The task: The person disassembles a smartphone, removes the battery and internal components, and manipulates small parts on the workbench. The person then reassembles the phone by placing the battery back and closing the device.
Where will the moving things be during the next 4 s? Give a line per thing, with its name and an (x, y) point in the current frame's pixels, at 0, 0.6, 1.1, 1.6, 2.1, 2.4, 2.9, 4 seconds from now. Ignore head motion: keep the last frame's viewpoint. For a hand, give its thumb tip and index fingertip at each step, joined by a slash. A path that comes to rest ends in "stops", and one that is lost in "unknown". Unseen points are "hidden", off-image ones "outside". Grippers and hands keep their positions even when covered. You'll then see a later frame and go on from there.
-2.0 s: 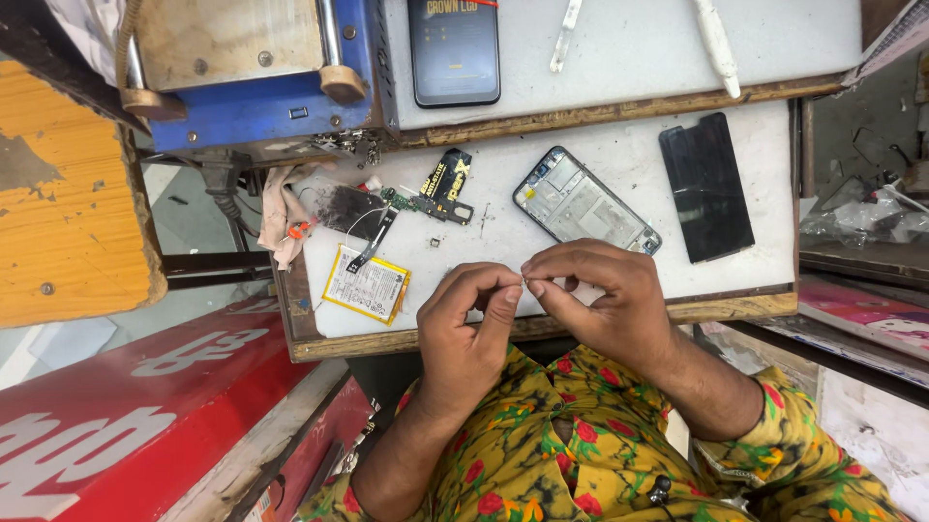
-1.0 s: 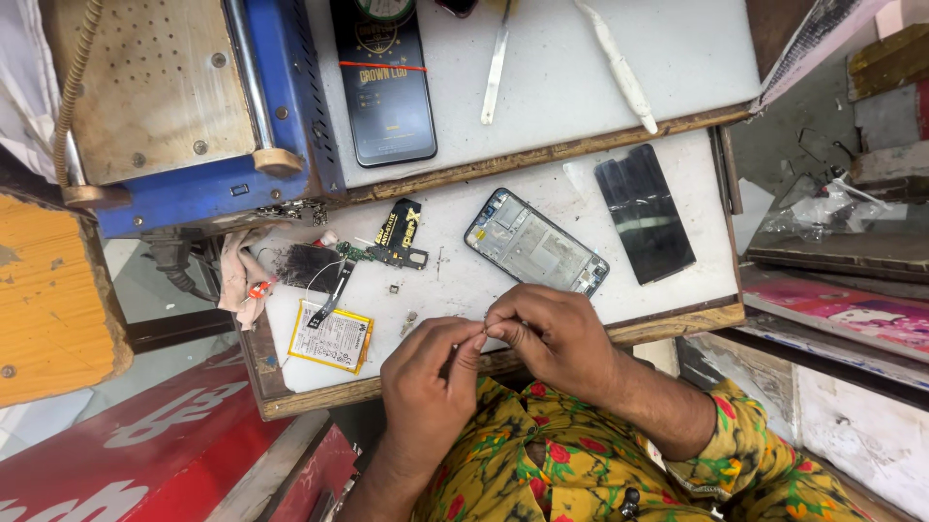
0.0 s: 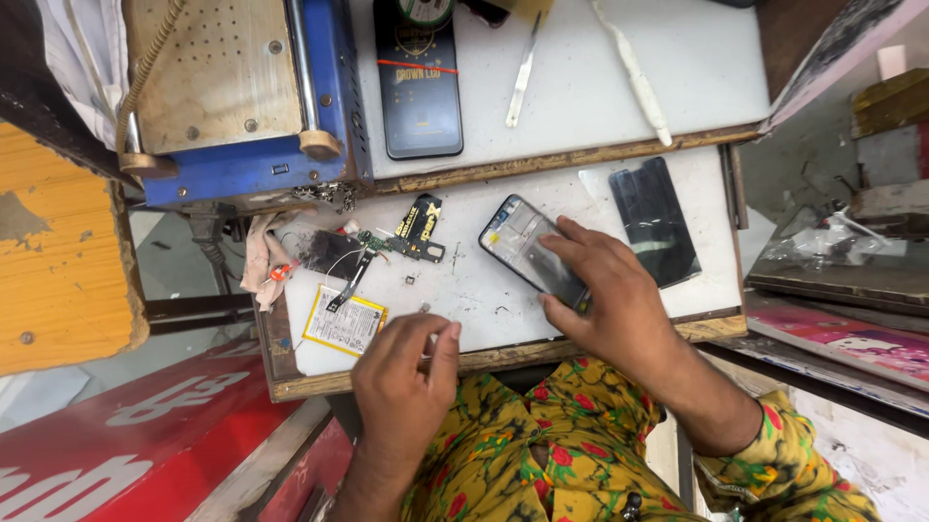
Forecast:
phone frame with blue edges: (536, 252) (514, 266) (524, 270) (543, 269) stops
black phone display panel: (655, 220) (655, 220) (655, 220) (655, 220) (647, 218) (679, 249) (499, 266) (665, 384)
left hand: (452, 326)/(441, 325) (497, 329)/(489, 294) (507, 334)/(512, 310) (528, 314)/(524, 297) (541, 325)/(533, 304) (605, 356)/(591, 310) (540, 330)/(497, 245) (586, 438)/(627, 399)
right hand: (546, 303)/(549, 237) (566, 280)/(537, 259) (558, 306)/(544, 279) (701, 232)/(711, 198) (648, 266)/(673, 188) (763, 287)/(701, 178) (541, 348)/(569, 247) (871, 208)/(804, 196)

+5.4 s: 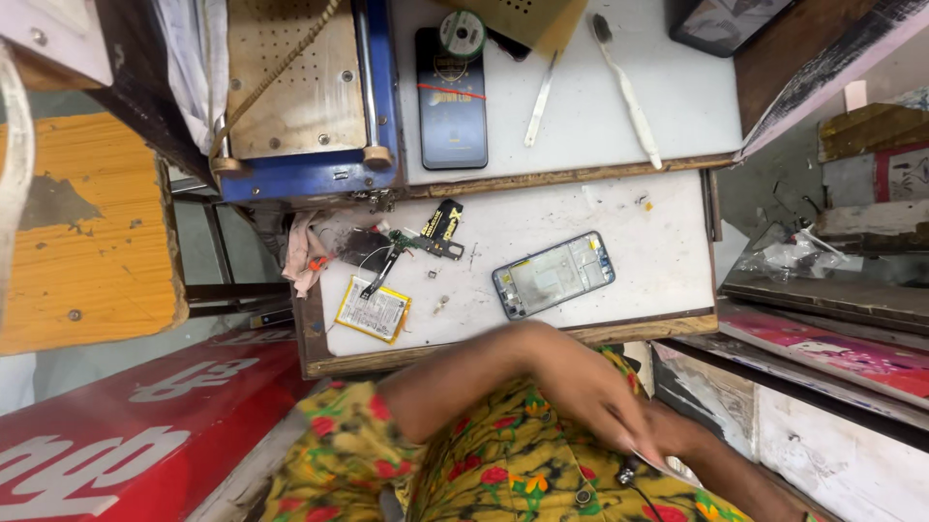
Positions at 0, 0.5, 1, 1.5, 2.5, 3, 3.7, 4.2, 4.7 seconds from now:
black phone display panel: (668, 467) (450, 293) (531, 307) (547, 320) (606, 267) (616, 261) (668, 229) stops
yellow-edged phone battery: (373, 309) (373, 309) (373, 309) (373, 309) (373, 309) (373, 309) (476, 303) (544, 300) (555, 321)
left hand: (623, 445)/(655, 456) (416, 312)/(454, 270) (488, 321)/(532, 284) (499, 330)/(544, 298) (416, 348)/(386, 316) (394, 331)/(338, 278) (462, 307)/(444, 277) (513, 312)/(521, 321) (524, 340)/(532, 349)
right hand: (587, 402)/(587, 402) (584, 306)/(563, 264) (582, 302)/(585, 249) (585, 291)/(575, 277) (635, 258)/(579, 240) (648, 255)/(593, 239) (574, 307)/(577, 274) (572, 300)/(572, 308) (584, 311)/(585, 317)

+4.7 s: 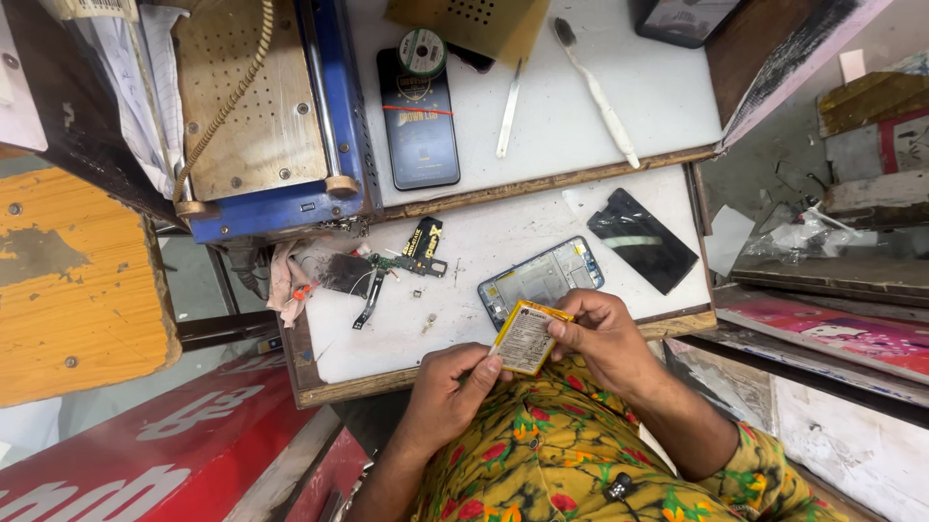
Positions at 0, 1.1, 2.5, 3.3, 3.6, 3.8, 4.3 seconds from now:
phone frame with blue edges: (541, 281) (541, 281) (499, 300) (517, 303) (522, 316) (522, 319) (529, 325)
yellow-edged phone battery: (530, 338) (510, 342) (597, 226) stops
left hand: (496, 362)/(506, 370) (476, 373)/(480, 383) (499, 344)/(474, 304) (481, 320)/(486, 300) (490, 305)/(493, 294) (488, 308)/(493, 295) (485, 310)/(497, 311)
right hand: (557, 327)/(558, 333) (512, 381)/(503, 378) (626, 250)/(630, 236) (536, 292)/(520, 295) (539, 294)/(518, 293) (541, 295)/(518, 297) (545, 287)/(514, 293)

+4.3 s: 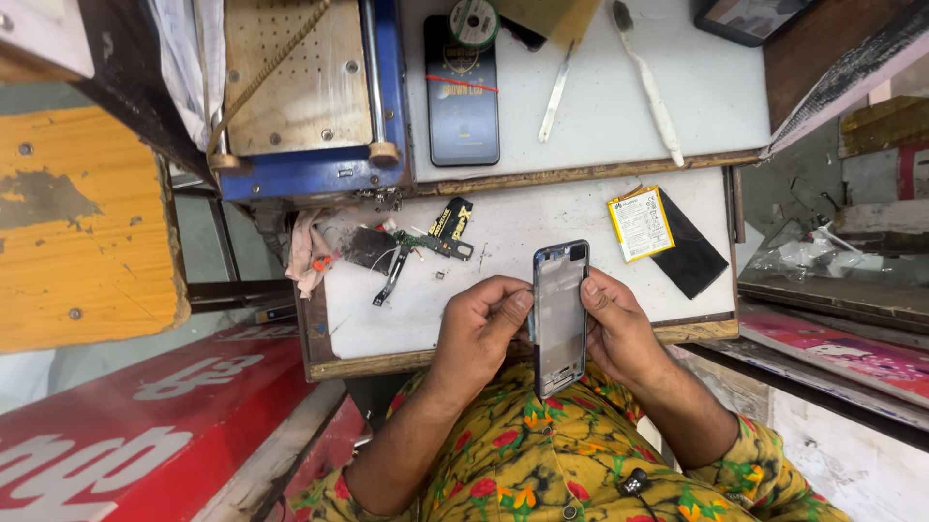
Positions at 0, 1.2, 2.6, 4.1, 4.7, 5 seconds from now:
phone frame with blue edges: (560, 319) (583, 328) (551, 314) (588, 321) (595, 309) (579, 324)
left hand: (528, 298)/(539, 300) (532, 322)/(530, 328) (525, 305)/(523, 307) (529, 282)/(534, 283) (533, 267)/(542, 287) (518, 288)/(517, 300)
right hand: (591, 282)/(555, 285) (588, 280)/(555, 295) (569, 269)/(552, 293) (604, 285)/(612, 298) (599, 268)/(577, 289) (591, 284)/(592, 306)

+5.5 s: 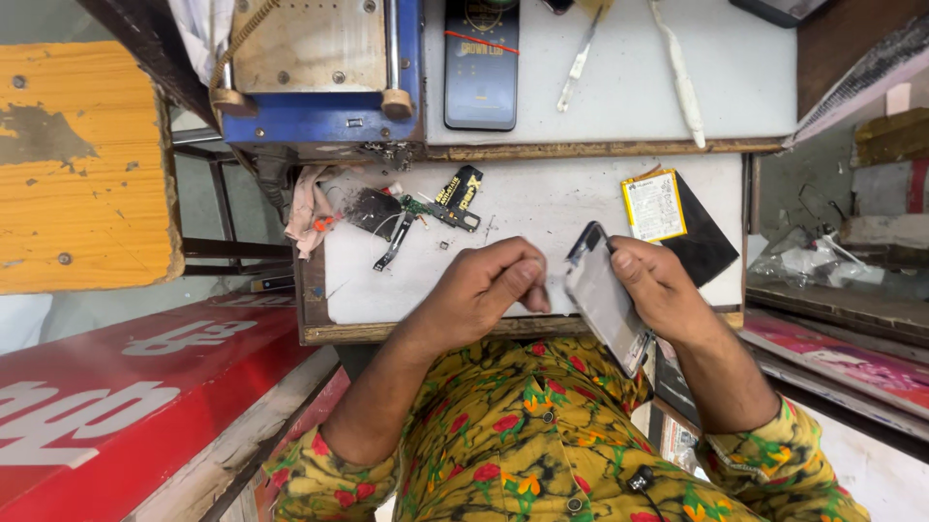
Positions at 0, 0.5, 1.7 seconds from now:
phone frame with blue edges: (607, 299) (586, 273) (567, 254)
left hand: (531, 270)/(538, 285) (279, 259)/(269, 244) (509, 281)/(499, 272)
right hand: (617, 258)/(609, 286) (602, 255)/(601, 258) (763, 255)/(737, 272)

